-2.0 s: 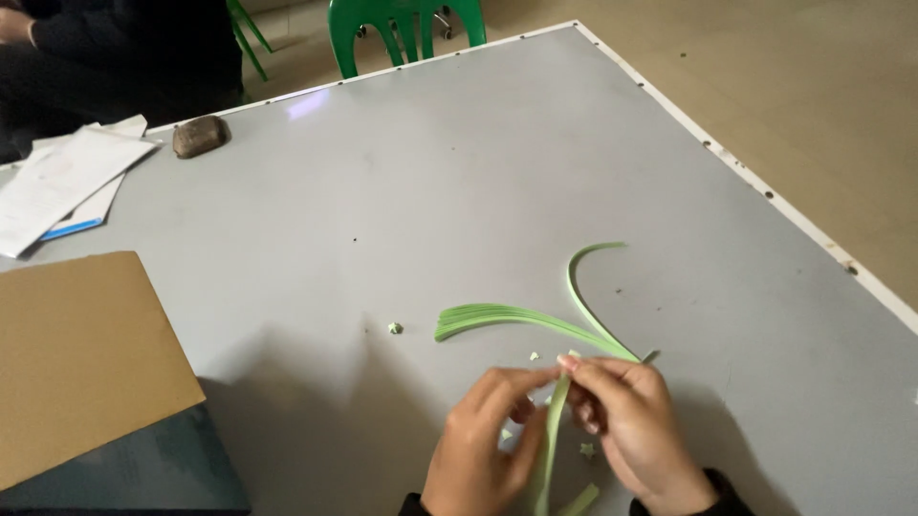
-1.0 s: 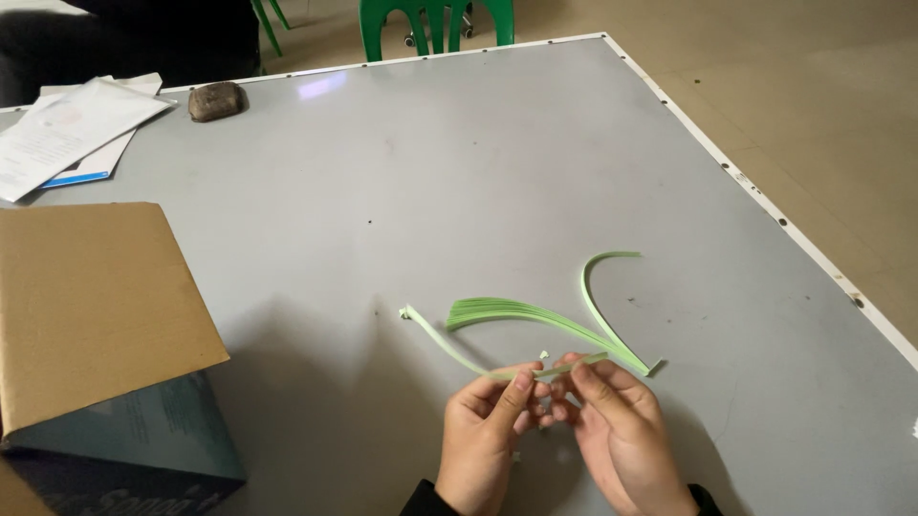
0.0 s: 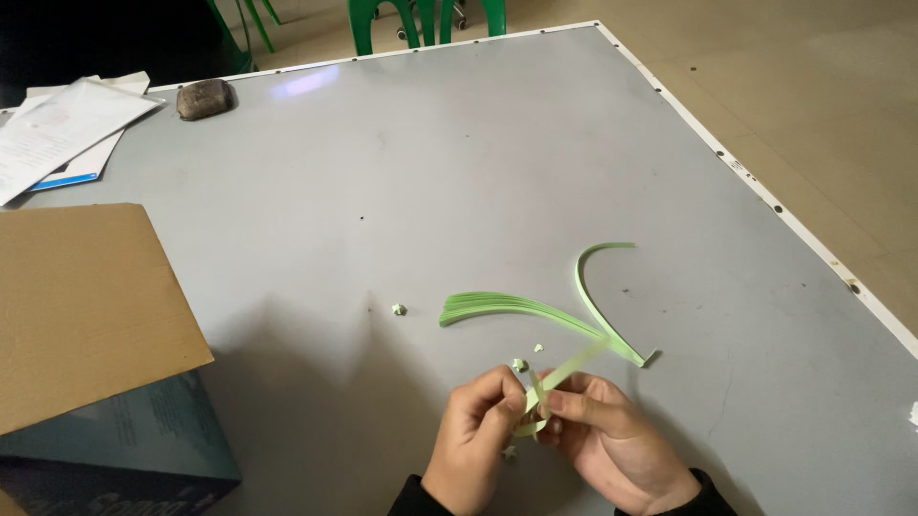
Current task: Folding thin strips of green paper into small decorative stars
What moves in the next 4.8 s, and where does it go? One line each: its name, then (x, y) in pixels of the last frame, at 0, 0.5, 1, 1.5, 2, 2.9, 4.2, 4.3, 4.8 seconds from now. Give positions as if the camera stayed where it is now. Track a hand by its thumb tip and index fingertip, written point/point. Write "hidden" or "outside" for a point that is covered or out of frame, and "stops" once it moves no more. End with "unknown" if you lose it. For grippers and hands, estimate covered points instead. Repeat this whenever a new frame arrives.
light green paper strip: (542, 388) (552, 385) (549, 384) (552, 382) (578, 387) (577, 387) (578, 376) (571, 373) (582, 375)
left hand: (518, 397)/(507, 424) (534, 381)/(528, 394) (517, 368)/(521, 369) (532, 378)/(532, 361) (539, 384)/(544, 391) (536, 383)/(532, 425) (548, 397)/(540, 417) (546, 396)/(539, 411) (552, 409)/(549, 419)
right hand: (546, 397)/(541, 383) (540, 401)/(536, 410) (539, 393)/(536, 396) (553, 391)/(556, 381) (548, 387)/(552, 387) (550, 390)/(551, 389) (569, 376)/(578, 377) (568, 379)/(567, 363) (561, 379)/(567, 370)

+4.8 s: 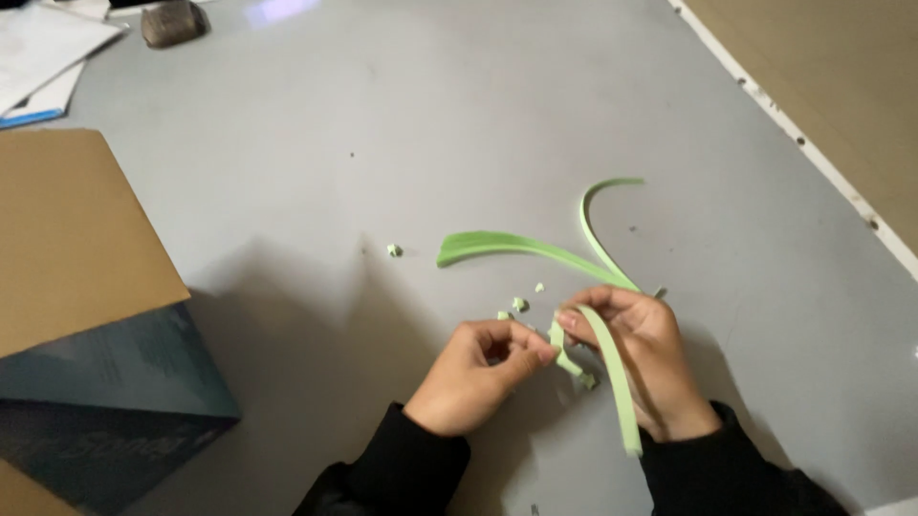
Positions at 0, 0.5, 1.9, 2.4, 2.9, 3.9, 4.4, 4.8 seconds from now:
light green paper strip: (582, 315) (576, 320) (521, 312) (507, 295) (512, 298) (519, 310) stops
left hand: (550, 349)/(546, 360) (549, 353)/(549, 351) (513, 316)/(528, 316) (514, 309)/(521, 320) (522, 320)/(526, 341) (512, 350)/(537, 321) (520, 326)/(524, 349) (522, 325)/(524, 355)
right hand: (560, 320)/(566, 310) (546, 324)/(551, 304) (539, 331)/(531, 315) (533, 350)/(518, 327) (534, 358)/(529, 356) (534, 344)/(516, 333) (537, 353)/(524, 348) (540, 355)/(528, 352)

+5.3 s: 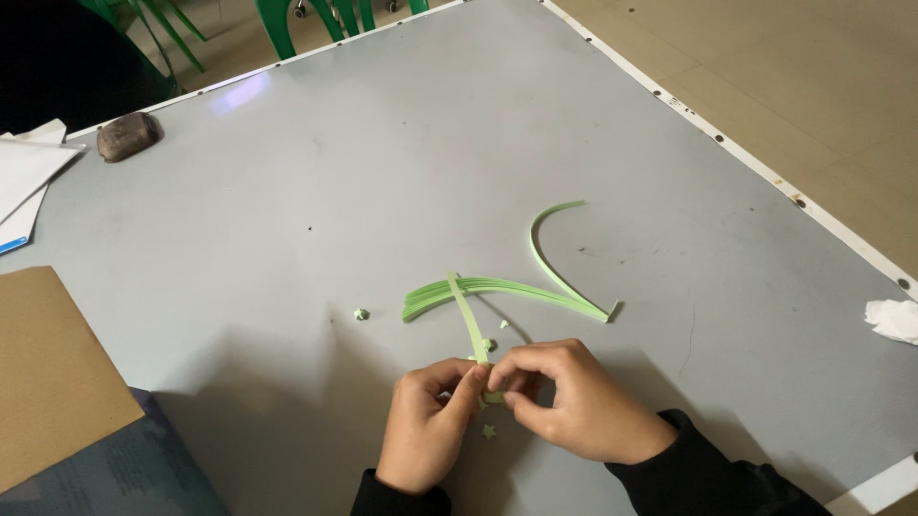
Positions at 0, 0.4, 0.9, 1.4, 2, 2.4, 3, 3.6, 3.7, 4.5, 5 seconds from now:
light green paper strip: (480, 353) (480, 356) (476, 350) (476, 350) (479, 347) (475, 352) (480, 357) (453, 328) (454, 333) (481, 349) (481, 349)
left hand: (484, 367)/(494, 396) (491, 372)/(497, 383) (484, 364)/(493, 372) (479, 362)/(492, 381) (481, 362)/(491, 383) (483, 368)/(487, 380) (496, 375)/(492, 385) (477, 359)/(486, 360) (479, 357)/(487, 365) (499, 367)/(512, 369) (497, 371)/(509, 378)
right hand: (508, 395)/(493, 396) (504, 384)/(493, 377) (495, 378)/(496, 387) (497, 377)/(491, 377) (504, 382)/(490, 384) (506, 371)/(496, 362) (508, 372)/(507, 389) (567, 320)/(557, 296) (565, 314)/(562, 284) (509, 366)/(499, 361) (504, 369)/(499, 363)

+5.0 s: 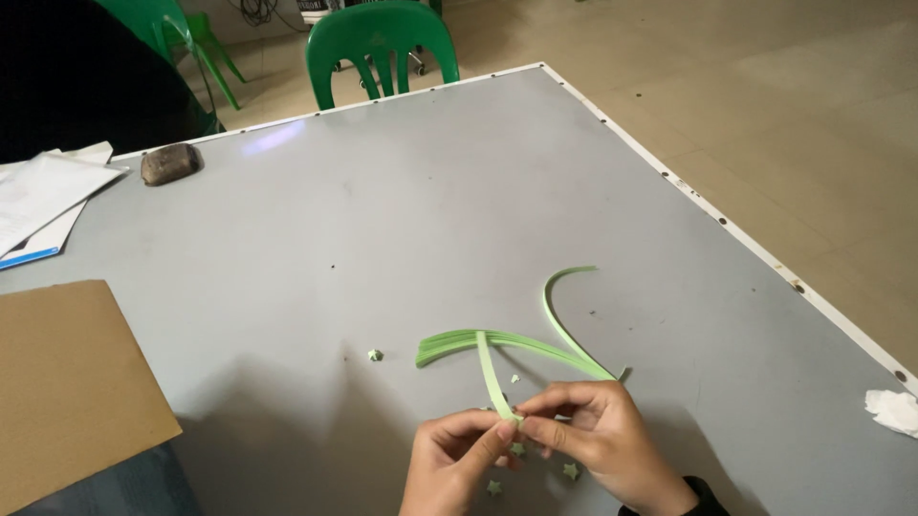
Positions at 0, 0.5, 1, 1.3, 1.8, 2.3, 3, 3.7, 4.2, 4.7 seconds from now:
light green paper strip: (499, 401) (498, 415) (507, 437) (528, 456) (515, 419) (512, 411) (513, 441) (516, 415) (516, 430) (515, 417)
left hand: (513, 426)/(524, 434) (530, 446)/(521, 446) (509, 433)/(519, 439) (504, 422)/(514, 416) (511, 422)/(516, 412) (508, 415)/(514, 411) (504, 429)/(513, 444) (500, 418)/(513, 416) (505, 425)/(513, 423) (505, 419)/(516, 412)
right hand: (520, 424)/(515, 418) (524, 432)/(526, 438) (556, 386)/(535, 460) (510, 451)/(543, 443) (517, 427)/(516, 414) (515, 421)/(510, 422) (522, 437)/(525, 443) (521, 421)/(521, 419) (522, 426)/(523, 425) (520, 420)/(522, 414)

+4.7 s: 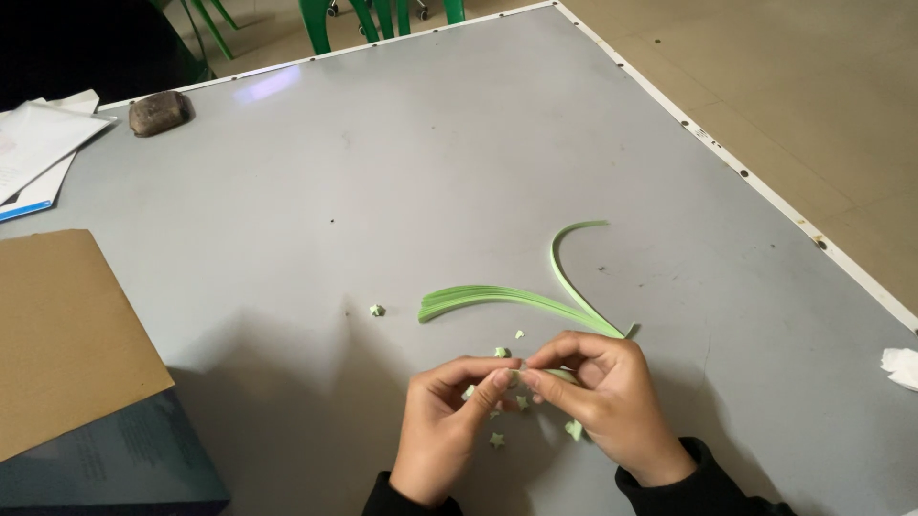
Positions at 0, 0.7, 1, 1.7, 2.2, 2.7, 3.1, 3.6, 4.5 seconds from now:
left hand: (509, 375)/(521, 368) (510, 382)/(522, 382) (508, 376)/(524, 375) (501, 366)/(507, 363) (508, 374)/(525, 379) (509, 373)/(513, 363) (510, 374)/(513, 365) (515, 385)/(526, 377) (493, 362)/(503, 361)

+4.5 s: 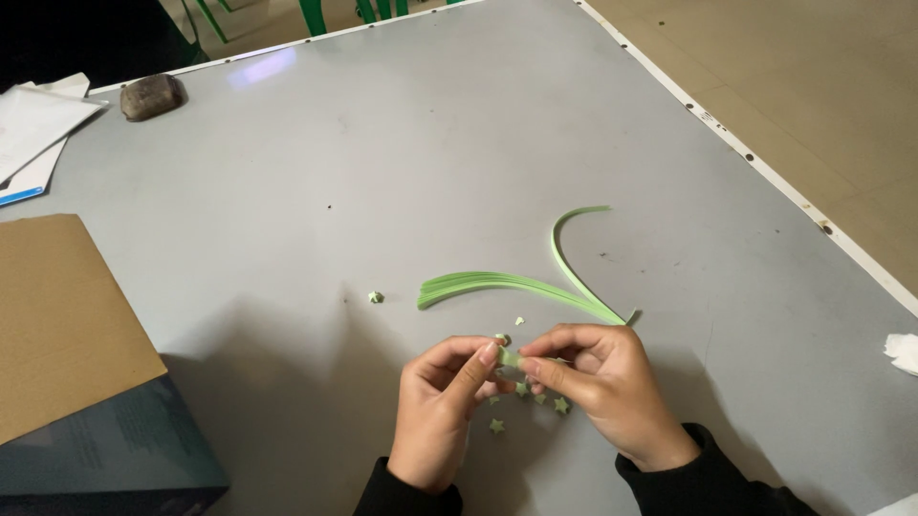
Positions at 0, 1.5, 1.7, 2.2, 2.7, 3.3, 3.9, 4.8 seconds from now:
light green paper strip: (511, 358) (516, 362) (517, 379) (516, 361) (513, 359) (515, 361) (514, 353) (518, 366)
left hand: (492, 351)/(502, 351) (505, 361)/(515, 360) (512, 370)/(526, 375) (499, 353)/(507, 355) (493, 349)/(503, 352) (501, 356)/(522, 359) (500, 353)/(507, 344) (511, 367)/(513, 355)
right hand: (525, 365)/(520, 361) (528, 359)/(525, 359) (524, 372)/(536, 369) (522, 363)/(526, 359) (520, 362)/(522, 360) (523, 358)/(535, 358) (527, 352)/(528, 344) (529, 361)/(536, 363)

